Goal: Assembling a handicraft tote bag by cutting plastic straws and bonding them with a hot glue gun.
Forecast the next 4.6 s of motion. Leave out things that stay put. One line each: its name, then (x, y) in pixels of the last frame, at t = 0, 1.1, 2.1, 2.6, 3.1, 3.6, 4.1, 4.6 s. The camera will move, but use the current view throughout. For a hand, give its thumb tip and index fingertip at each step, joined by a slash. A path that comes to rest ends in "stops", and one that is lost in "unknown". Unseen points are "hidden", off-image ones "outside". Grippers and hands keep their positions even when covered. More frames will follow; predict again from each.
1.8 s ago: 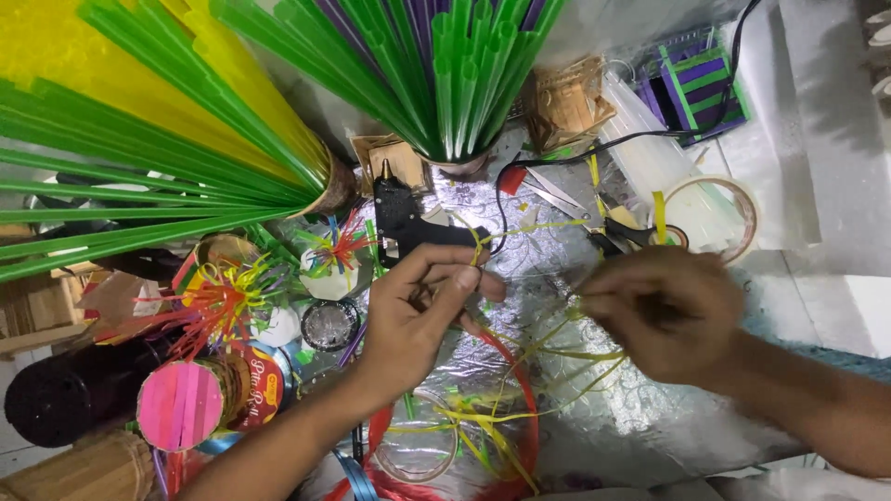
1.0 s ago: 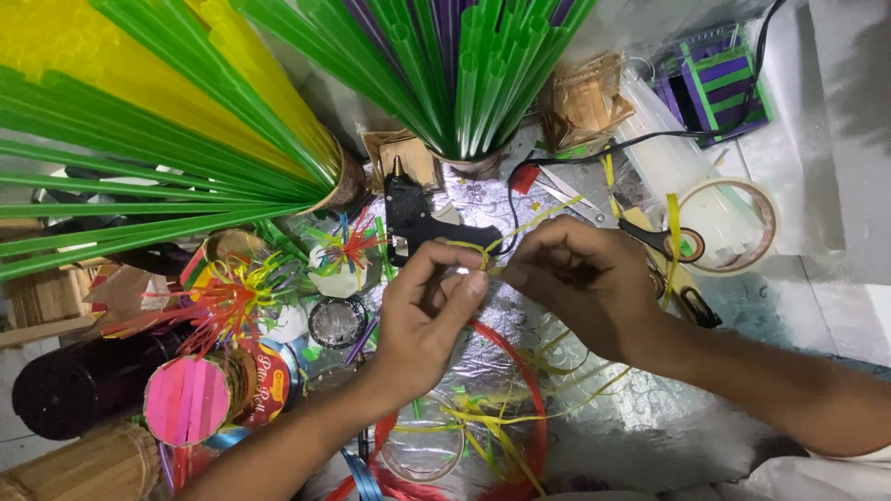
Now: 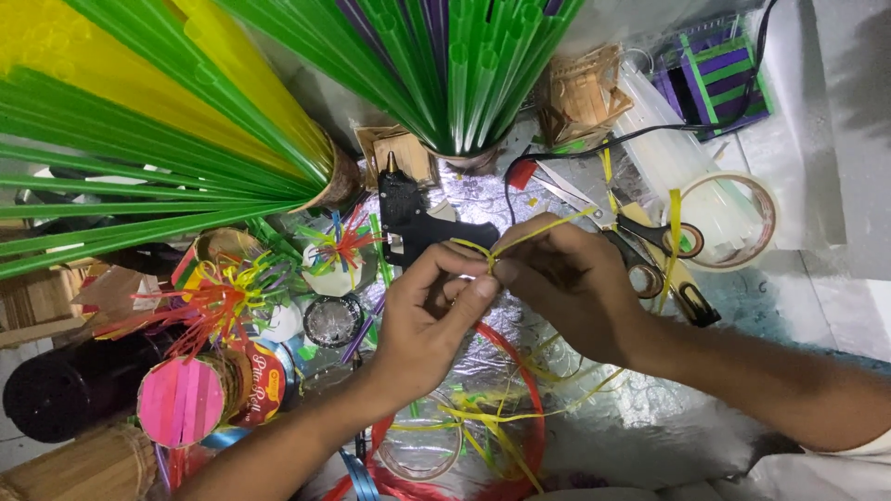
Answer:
knotted yellow plastic raffia strip: (493, 259) (491, 274) (489, 274) (494, 273) (494, 277) (497, 272) (495, 270) (491, 261)
left hand: (490, 285)/(487, 276) (476, 275)/(473, 264) (474, 282)/(481, 273) (491, 287)/(484, 271) (487, 286)/(489, 281) (495, 289)/(494, 284) (481, 287)/(480, 271) (470, 275)/(480, 261)
right hand: (503, 269)/(502, 260) (491, 276)/(487, 267) (490, 274)/(484, 262) (500, 277)/(496, 268) (496, 278)/(490, 266) (500, 270)/(493, 268) (504, 265)/(496, 264) (492, 274)/(487, 265)

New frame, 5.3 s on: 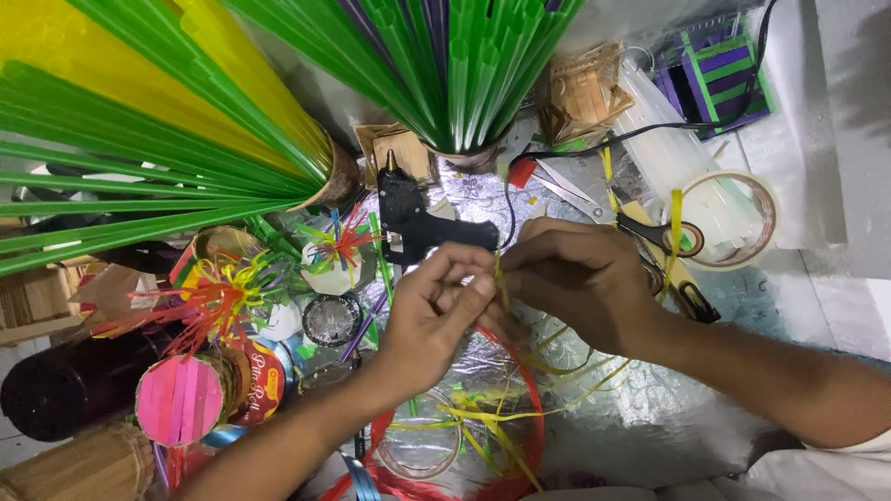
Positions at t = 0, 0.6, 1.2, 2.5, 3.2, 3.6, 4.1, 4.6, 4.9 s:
knotted yellow plastic raffia strip: (498, 271) (497, 267) (498, 267) (500, 264) (517, 233) (510, 244) (510, 250) (507, 253) (509, 268)
left hand: (483, 284)/(495, 278) (492, 303)/(499, 298) (493, 283)/(499, 274) (489, 295)/(506, 301) (498, 281)/(506, 262) (501, 290)/(513, 273) (500, 293)/(518, 280) (492, 293)/(513, 300) (503, 312)/(518, 337)
right hand: (496, 279)/(494, 270) (489, 292)/(489, 288) (489, 277)/(488, 275) (498, 285)/(496, 287) (522, 237)/(511, 246) (518, 247)/(505, 250) (517, 250)/(506, 252) (506, 270)/(501, 267) (509, 293)/(508, 296)

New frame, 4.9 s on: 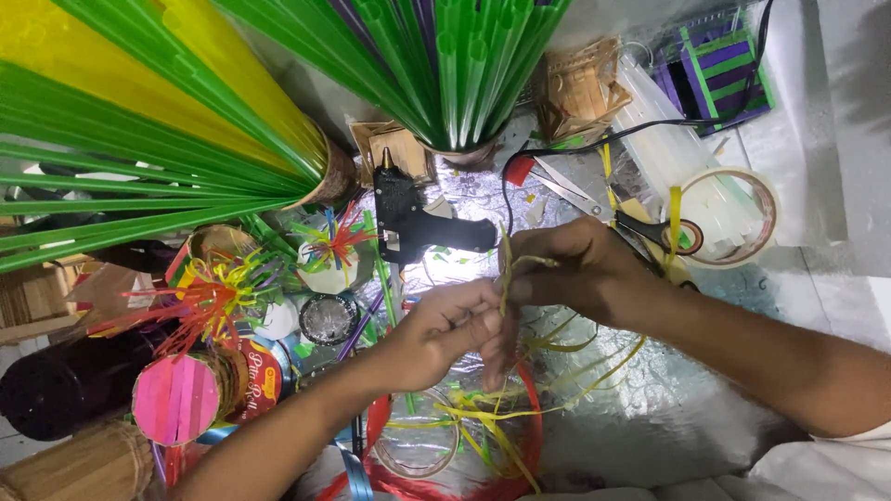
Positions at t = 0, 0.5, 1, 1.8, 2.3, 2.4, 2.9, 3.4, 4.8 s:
left hand: (500, 312)/(515, 336) (498, 292)/(504, 281) (497, 286)/(510, 287) (498, 286)/(500, 269) (503, 293)/(507, 283) (503, 293)/(507, 286) (504, 294)/(506, 273) (502, 280)/(497, 259) (497, 284)/(489, 278)
right hand: (505, 292)/(504, 295) (489, 273)/(503, 279) (502, 268)/(511, 278) (498, 259)/(498, 272) (500, 264)/(503, 268) (499, 268)/(503, 271) (501, 264)/(509, 269) (499, 257)/(502, 256) (498, 274)/(490, 276)

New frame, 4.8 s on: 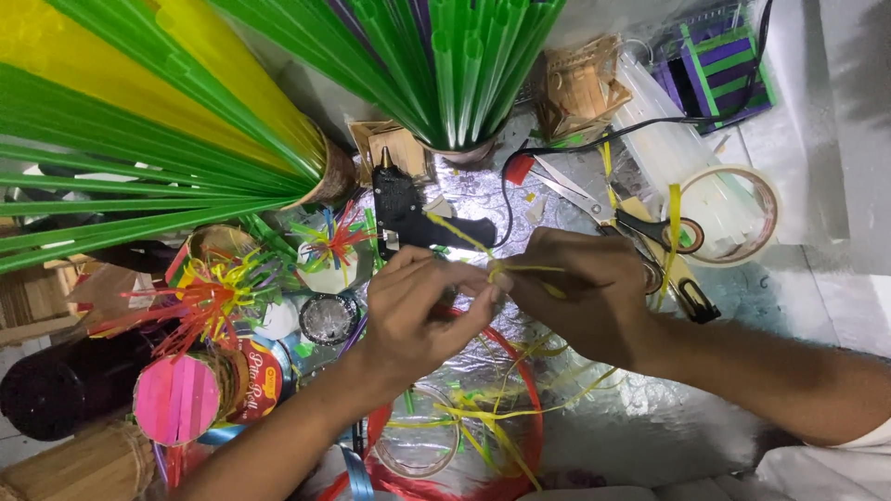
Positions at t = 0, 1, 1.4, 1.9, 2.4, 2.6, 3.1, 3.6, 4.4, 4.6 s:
knotted yellow plastic raffia strip: (496, 269) (498, 271) (496, 274) (501, 259) (502, 257) (501, 279) (490, 275) (481, 300) (493, 301) (493, 283)
left hand: (497, 283)/(488, 277) (495, 290)/(500, 283) (498, 289)/(506, 280) (491, 287)/(490, 267) (493, 290)/(506, 287) (491, 304)/(503, 312) (495, 280)/(490, 255) (475, 290)/(492, 295) (475, 299)/(489, 289) (462, 269)/(451, 214)
right hand: (497, 273)/(489, 275) (499, 274)/(494, 273) (501, 276)/(495, 276) (510, 258)/(506, 260) (499, 266)/(503, 274) (499, 288)/(503, 290) (492, 277)/(499, 287) (486, 312)/(492, 313) (492, 317)/(494, 317) (497, 293)/(499, 296)

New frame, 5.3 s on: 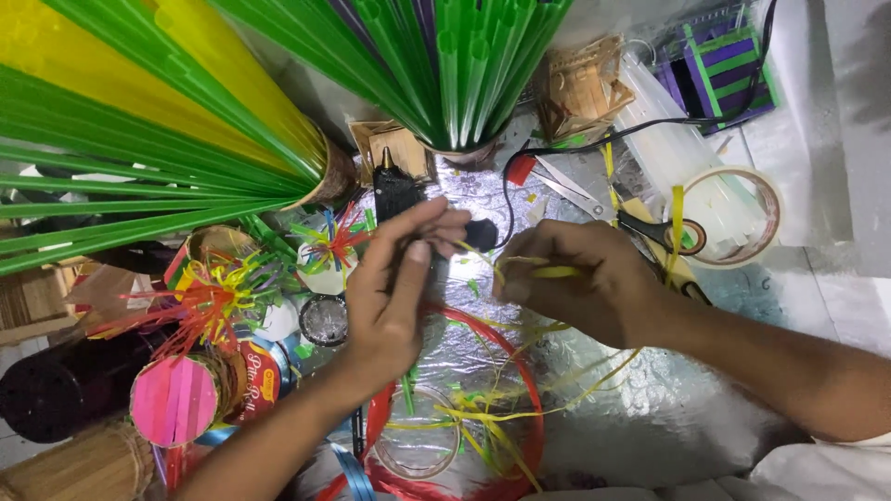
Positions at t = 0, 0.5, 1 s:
knotted yellow plastic raffia strip: (500, 270) (513, 259) (481, 288)
left hand: (419, 248)/(441, 204) (478, 295)/(465, 253) (486, 287)/(497, 279)
right hand: (498, 296)/(512, 287) (525, 288)/(534, 297) (496, 293)/(501, 299)

